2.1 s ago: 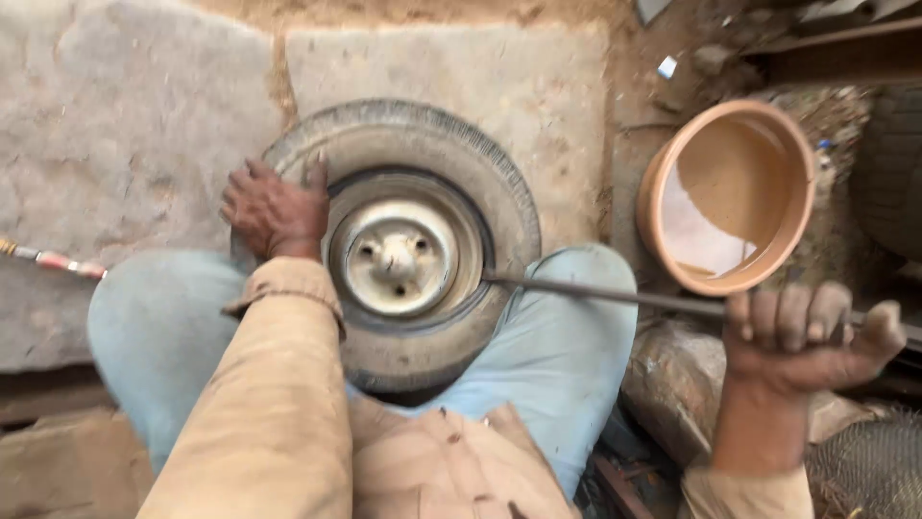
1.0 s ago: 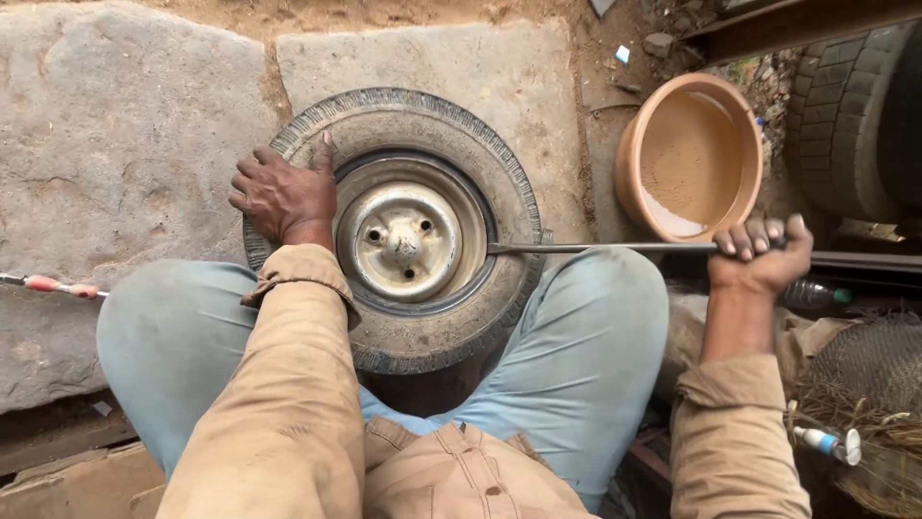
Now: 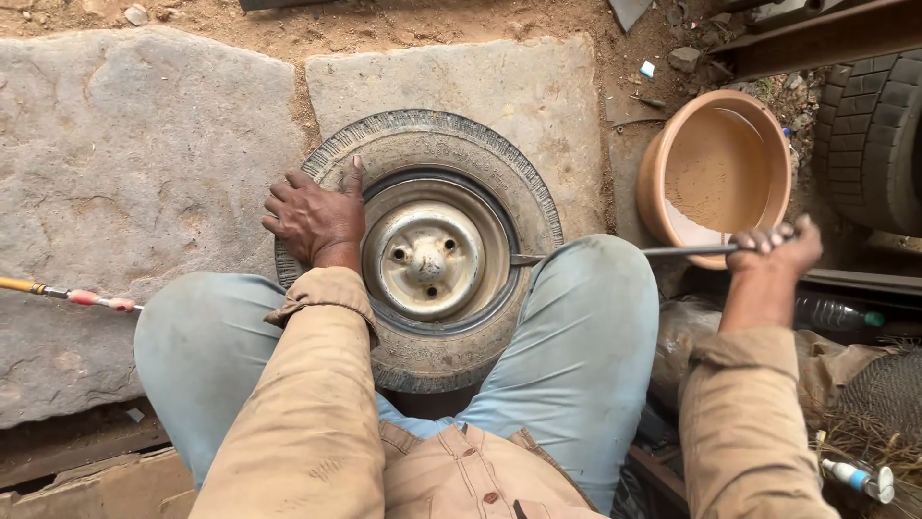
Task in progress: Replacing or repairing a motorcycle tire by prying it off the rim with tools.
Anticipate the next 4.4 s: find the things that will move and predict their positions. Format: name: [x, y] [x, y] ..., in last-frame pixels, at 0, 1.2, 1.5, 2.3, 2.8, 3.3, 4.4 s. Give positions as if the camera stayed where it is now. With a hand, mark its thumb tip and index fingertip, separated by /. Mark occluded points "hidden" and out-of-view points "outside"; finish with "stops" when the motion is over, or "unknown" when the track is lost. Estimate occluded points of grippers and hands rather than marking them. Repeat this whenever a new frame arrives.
long metal tire lever: [655, 252] [541, 116] [603, 137] [621, 169] [566, 198] [586, 167] [563, 140]
tire on steel rim: [422, 257] [432, 250] [431, 252] [428, 237] [410, 215] [430, 214] [435, 201]
left hand: [357, 160]/[293, 184] [369, 165]/[298, 181] [368, 161]/[306, 186] [389, 178]/[310, 180] [339, 249]/[278, 259] [366, 239]/[315, 258] [407, 169]/[317, 203]
right hand: [805, 220]/[790, 231] [571, 1]/[544, 43] [746, 36]/[685, 105] [839, 126]/[731, 177] [661, 237]/[622, 235] [656, 172]/[631, 199] [614, 96]/[600, 113]

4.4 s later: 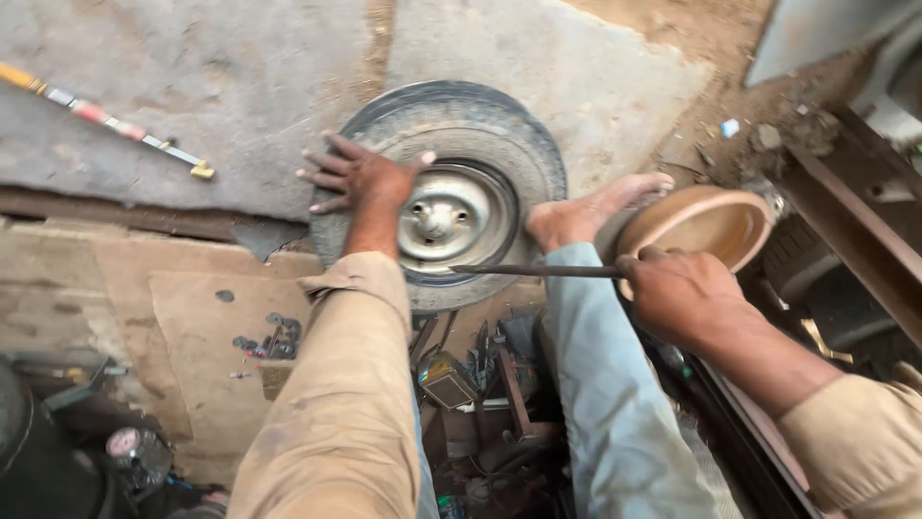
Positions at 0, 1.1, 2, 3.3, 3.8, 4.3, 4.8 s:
long metal tire lever: [576, 271] [460, 243] [511, 355] [475, 347] [512, 259] [510, 245] [507, 237]
tire on steel rim: [439, 205] [419, 206] [432, 215] [448, 211] [458, 213] stops
left hand: [430, 154]/[317, 133] [430, 164]/[322, 144] [438, 167]/[331, 148] [429, 165]/[329, 144] [425, 169]/[323, 139] [428, 166]/[313, 139] [426, 169]/[315, 142]
right hand: [641, 284]/[624, 272] [481, 225]/[479, 205] [530, 433]/[541, 419] [532, 359]/[563, 351] [545, 288]/[563, 294] [539, 266]/[558, 266] [533, 254]/[553, 252]

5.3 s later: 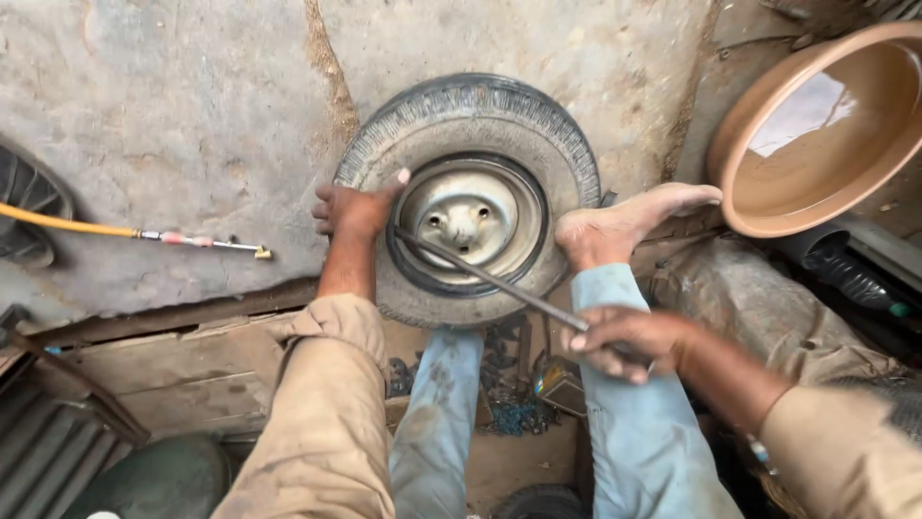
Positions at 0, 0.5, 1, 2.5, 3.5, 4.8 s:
long metal tire lever: [519, 294] [399, 351] hidden [520, 207] [511, 313] [523, 271]
right hand: [578, 335]/[566, 339] [632, 219]/[642, 232] [618, 173]/[706, 162] [537, 211]/[571, 192] [558, 376]/[568, 390] [584, 289]/[614, 311]

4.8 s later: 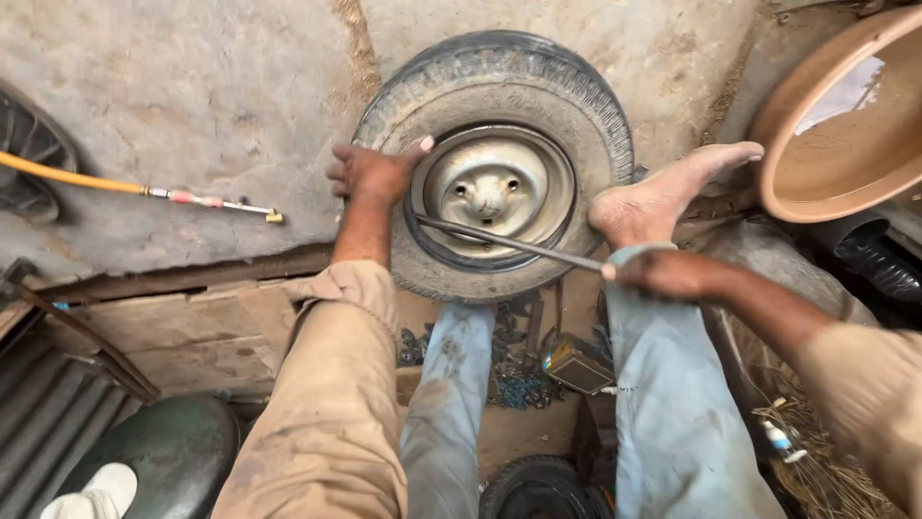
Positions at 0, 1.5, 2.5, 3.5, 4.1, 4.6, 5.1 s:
long metal tire lever: [540, 251] hidden [658, 289] [601, 248] [560, 193] [554, 206] [549, 217]
tire on steel rim: [491, 176] [481, 181] [486, 218] [491, 181] stops
left hand: [426, 145]/[330, 147] [434, 152]/[331, 150] [446, 166]/[344, 163] [437, 161]/[339, 160] [443, 169]/[344, 169] [447, 168]/[346, 169] [451, 167]/[351, 171]
right hand: [604, 272]/[632, 294] [637, 167]/[733, 136] [710, 363]/[727, 352] [656, 271]/[696, 257] [589, 185]/[640, 173] [593, 199]/[639, 190] [596, 226]/[637, 218]

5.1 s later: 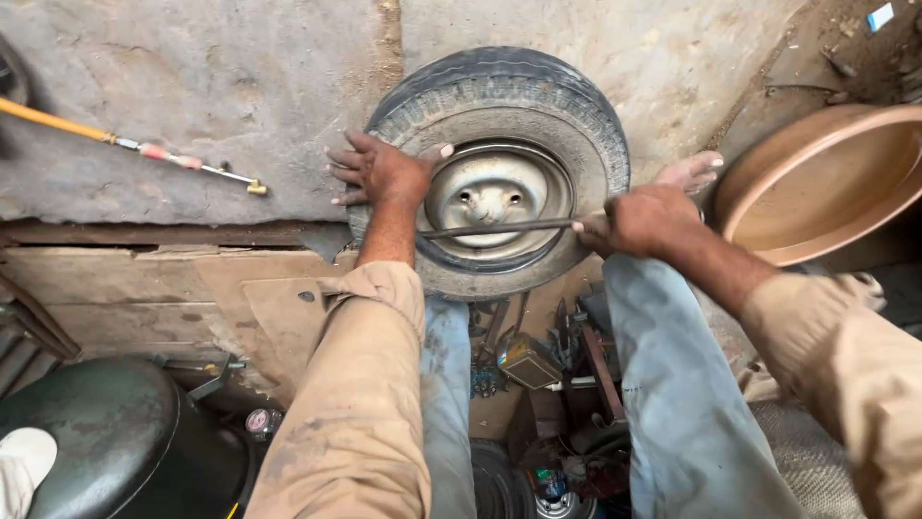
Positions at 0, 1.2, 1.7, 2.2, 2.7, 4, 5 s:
long metal tire lever: [540, 225] [543, 291] [516, 330] [472, 364] [289, 393] [595, 357] [518, 140]
tire on steel rim: [490, 185] [496, 182] [491, 185] [491, 176] [514, 174] [492, 172] [500, 180]
left hand: [453, 156]/[346, 138] [453, 150]/[353, 124] [450, 162]/[355, 136] [451, 157]/[360, 134] [463, 145]/[369, 119] [411, 205]/[351, 197] [424, 214]/[362, 204]
right hand: [584, 244]/[621, 242] [598, 334]/[618, 348] [556, 401]/[582, 417] [604, 186]/[727, 167] [654, 147]/[729, 191] [625, 421]/[648, 384] [521, 7]/[511, 36]

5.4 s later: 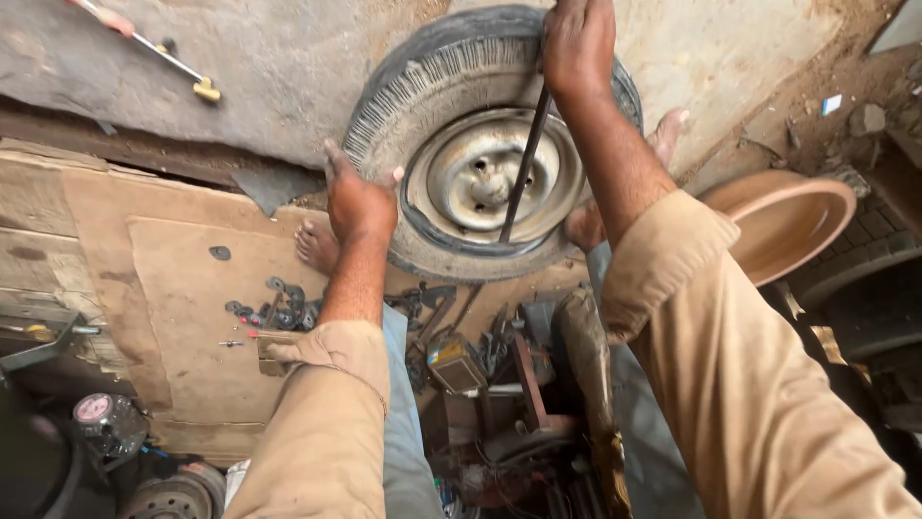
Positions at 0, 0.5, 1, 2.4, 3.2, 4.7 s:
long metal tire lever: [537, 127] [534, 135] [536, 134] [545, 305] [581, 247] [551, 372]
tire on steel rim: [493, 156] [492, 165] [493, 166] [484, 176] [473, 162] [481, 171]
left hand: [397, 181]/[322, 149] [394, 184]/[324, 153] [397, 182]/[326, 155] [426, 130]/[318, 147] [434, 118]/[329, 138] [451, 120]/[337, 139]
right hand: outside/[562, 11] outside [549, 12]/[570, 0] [586, 311]/[559, 328] [617, 259]/[639, 255] [578, 464]/[593, 445]

